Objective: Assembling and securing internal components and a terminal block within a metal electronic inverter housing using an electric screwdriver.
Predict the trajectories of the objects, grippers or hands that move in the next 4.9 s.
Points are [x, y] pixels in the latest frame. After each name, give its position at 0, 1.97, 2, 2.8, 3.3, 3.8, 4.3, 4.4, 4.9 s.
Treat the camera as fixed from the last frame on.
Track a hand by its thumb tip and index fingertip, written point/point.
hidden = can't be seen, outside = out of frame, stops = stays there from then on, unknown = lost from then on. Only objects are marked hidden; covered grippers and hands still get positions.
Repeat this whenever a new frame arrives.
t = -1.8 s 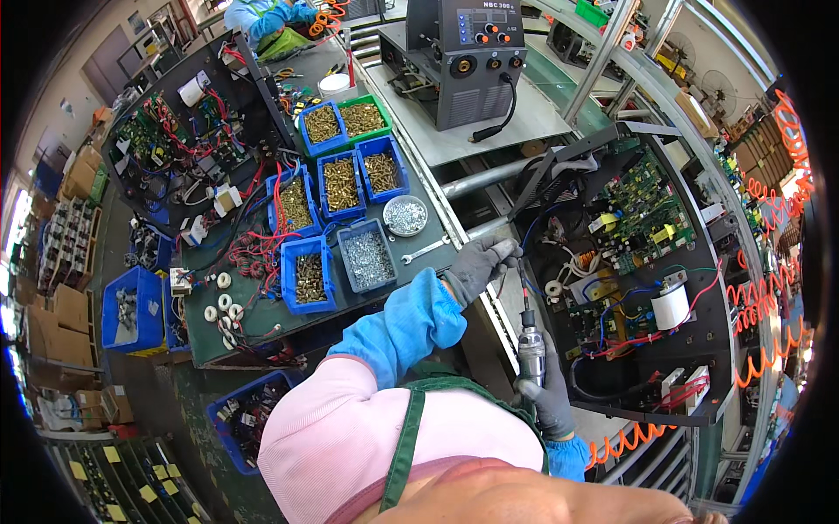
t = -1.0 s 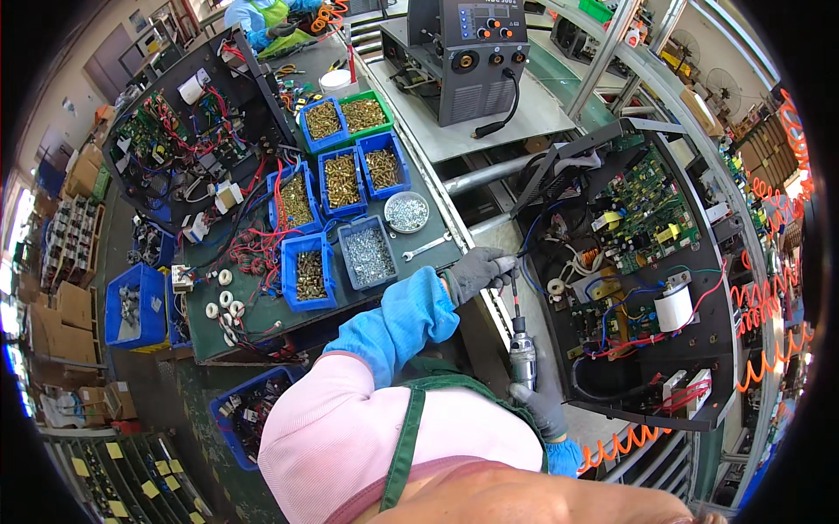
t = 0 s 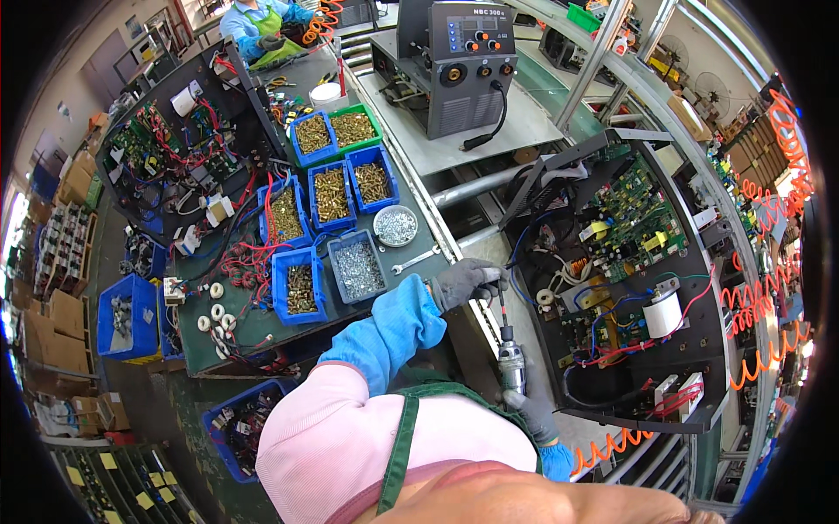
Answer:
silver pneumatic screwdriver: [510, 362] [510, 268] [511, 269] [527, 283] [536, 484] outside outside outside outside
brass screw with washer: hidden [503, 205] [505, 206] [532, 183] [632, 418] outside [558, 518] [559, 520] [579, 511]
small metal socket bit: hidden hidden hidden hidden [578, 501] outside hidden hidden hidden
left hand: [496, 272]/[505, 278] [271, 48]/[282, 47] [271, 44]/[283, 43] [406, 94]/[423, 94] [551, 501]/[553, 497] outside outside outside outside
right hand: [507, 397]/[524, 346] [513, 274]/[508, 288] [513, 274]/[509, 289] [507, 311]/[519, 290] [519, 491]/[542, 473] outside outside outside outside

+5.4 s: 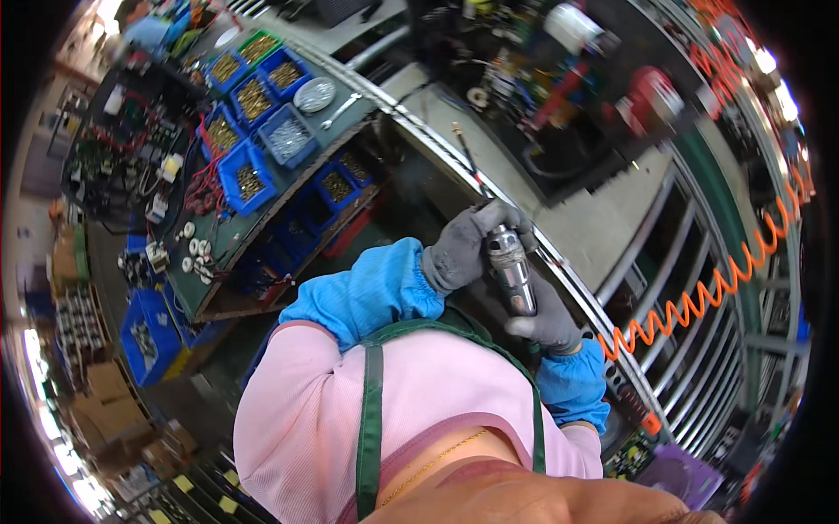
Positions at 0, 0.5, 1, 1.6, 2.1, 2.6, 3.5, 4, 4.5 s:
silver pneumatic screwdriver: [505, 252] [416, 162] [452, 169] [562, 216] [544, 199] [500, 168] [554, 190] [557, 179] [559, 186]
brass screw with washer: [456, 128] [428, 102] [406, 84] [496, 107] [462, 120] [442, 99] [517, 111] [513, 101] [515, 108]
left hand: [497, 209]/[514, 228] [392, 146]/[404, 136] [285, 152]/[286, 150] [452, 161]/[457, 155] [555, 190]/[554, 188] [477, 133]/[481, 136] [524, 126]/[529, 131] [533, 156]/[539, 156] [539, 168]/[548, 170]
right hand: [515, 321]/[503, 274] [436, 181]/[429, 179] [471, 195]/[460, 185] [593, 265]/[556, 222] [602, 240]/[551, 203] [550, 198]/[514, 175] [559, 235]/[545, 198] [562, 224]/[548, 178] [568, 234]/[553, 197]

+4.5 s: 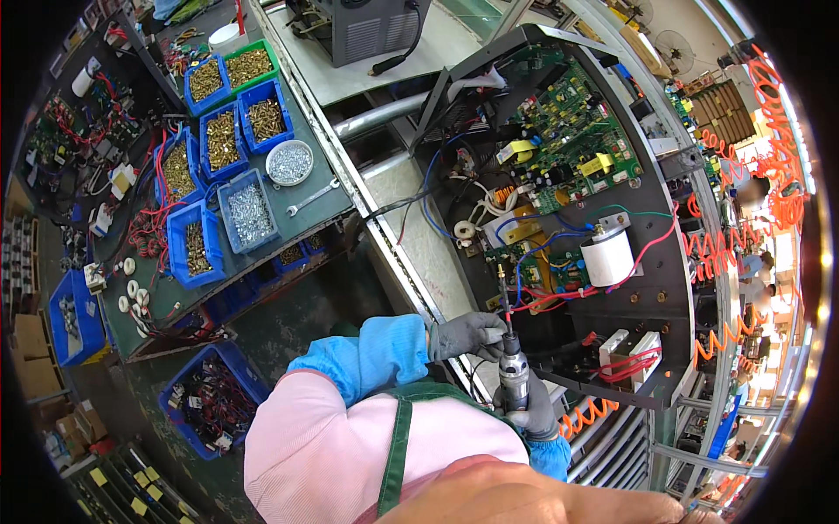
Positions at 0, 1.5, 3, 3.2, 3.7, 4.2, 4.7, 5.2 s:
silver pneumatic screwdriver: [513, 368] [507, 374] [519, 403] [517, 402] [521, 400] [513, 401] [528, 409] [527, 404]
brass screw with washer: [501, 271] [493, 271] [469, 318] [462, 319] [457, 312] [433, 310] [444, 296] [444, 297]
left hand: [501, 339]/[508, 335] [493, 366]/[504, 359] [538, 370]/[544, 363] [542, 369]/[548, 361] [536, 382]/[546, 371] [529, 384]/[544, 377] [551, 388]/[570, 381] [549, 385]/[567, 385]
right hand: [505, 419]/[503, 374] [493, 423]/[505, 367] [510, 444]/[524, 395] [512, 441]/[521, 393] [517, 442]/[520, 389] [515, 440]/[517, 389] [530, 450]/[525, 397] [530, 449]/[530, 393]

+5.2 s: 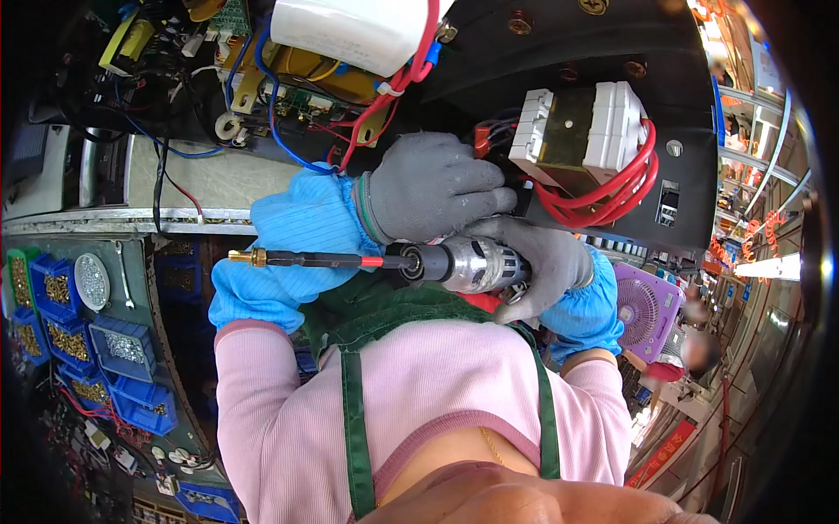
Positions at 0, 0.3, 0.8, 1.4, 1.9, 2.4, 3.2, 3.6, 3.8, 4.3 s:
silver pneumatic screwdriver: [463, 265] [464, 262] [467, 261] [466, 252] [478, 241] [476, 226] [485, 239] [456, 250] [455, 252] [453, 266]
brass screw with washer: [249, 257] [251, 251] [255, 247] [262, 220] [334, 183] [331, 140] [364, 131] [281, 196] [274, 214] [254, 257]
left hand: [477, 214]/[501, 201] [476, 214]/[505, 200] [476, 226]/[507, 199] [478, 225]/[505, 198] [497, 219]/[514, 201] [496, 211]/[512, 190] [487, 205]/[510, 186] [479, 222]/[503, 192] [482, 225]/[507, 198] [481, 230]/[514, 213]
right hand: [506, 327]/[457, 242] [505, 325]/[455, 246] [505, 326]/[455, 240] [502, 323]/[457, 227] [504, 308]/[473, 224] [503, 304]/[476, 215] [499, 307]/[474, 230] [488, 312]/[457, 228] [492, 319]/[454, 233] [492, 321]/[453, 234]

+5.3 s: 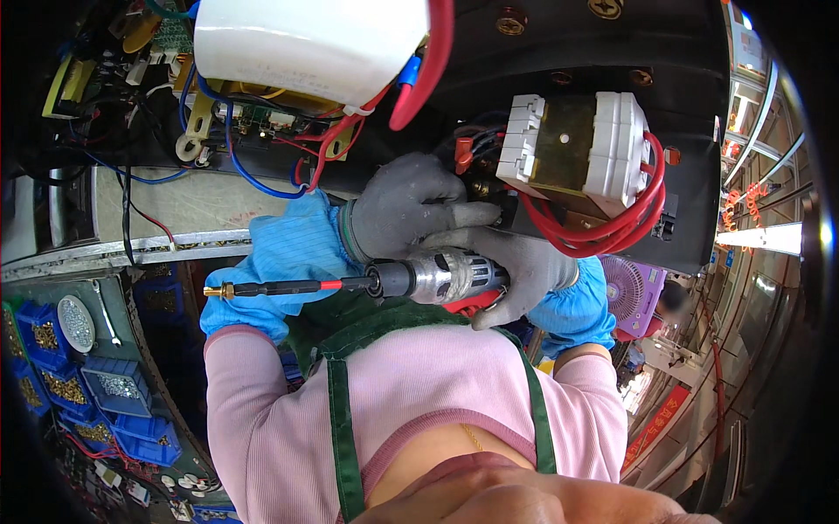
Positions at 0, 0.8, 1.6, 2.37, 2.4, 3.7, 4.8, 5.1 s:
silver pneumatic screwdriver: [433, 278] [432, 281] [511, 282] [535, 245] [535, 244] [542, 240] [412, 267] [403, 268]
brass screw with washer: [220, 291] [214, 294] [350, 286] [472, 202] [472, 202] hidden hidden hidden
left hand: [460, 232]/[496, 218] [461, 241]/[492, 213] [453, 207]/[454, 190] [450, 197]/[426, 188] [451, 197]/[426, 187] [452, 192]/[434, 176] [78, 368]/[72, 362] [64, 366]/[56, 364]
right hand: [480, 332]/[430, 242] [477, 330]/[429, 239] [544, 326]/[511, 268] [551, 288]/[540, 218] [551, 287]/[542, 218] [563, 286]/[546, 211] [443, 306]/[420, 265] [436, 312]/[417, 266]

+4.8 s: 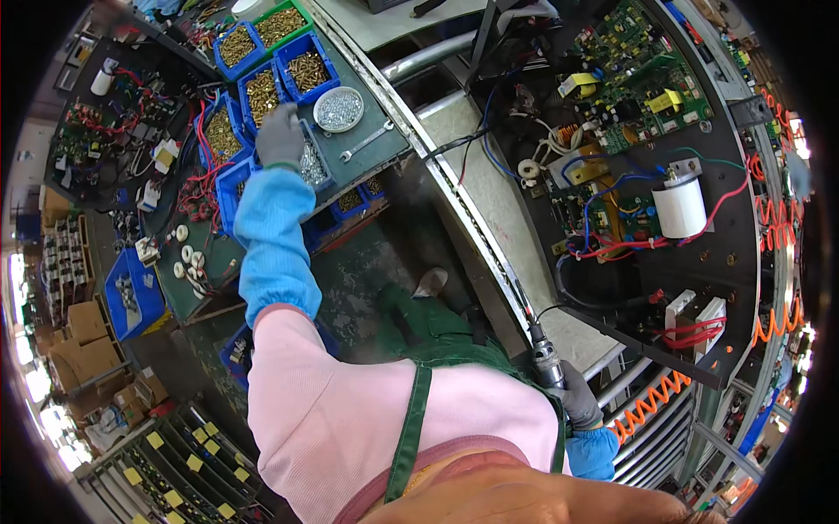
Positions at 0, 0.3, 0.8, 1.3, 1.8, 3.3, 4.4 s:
silver pneumatic screwdriver: [545, 359] [540, 354] [541, 342] [545, 338] [532, 325] [518, 314] [541, 352]
brass screw with washer: hidden hidden hidden hidden [500, 226] [490, 205] [514, 240]
left hand: [294, 114]/[294, 106] [269, 98]/[266, 87] [262, 96]/[257, 91] [300, 76]/[297, 68] [496, 213]/[507, 219] [438, 176]/[448, 169] [297, 130]/[299, 119]
right hand: [542, 394]/[543, 367] [535, 394]/[542, 365] [535, 387]/[541, 360] [538, 383]/[541, 351] [525, 382]/[550, 316] [514, 369]/[532, 301] [535, 408]/[554, 338]

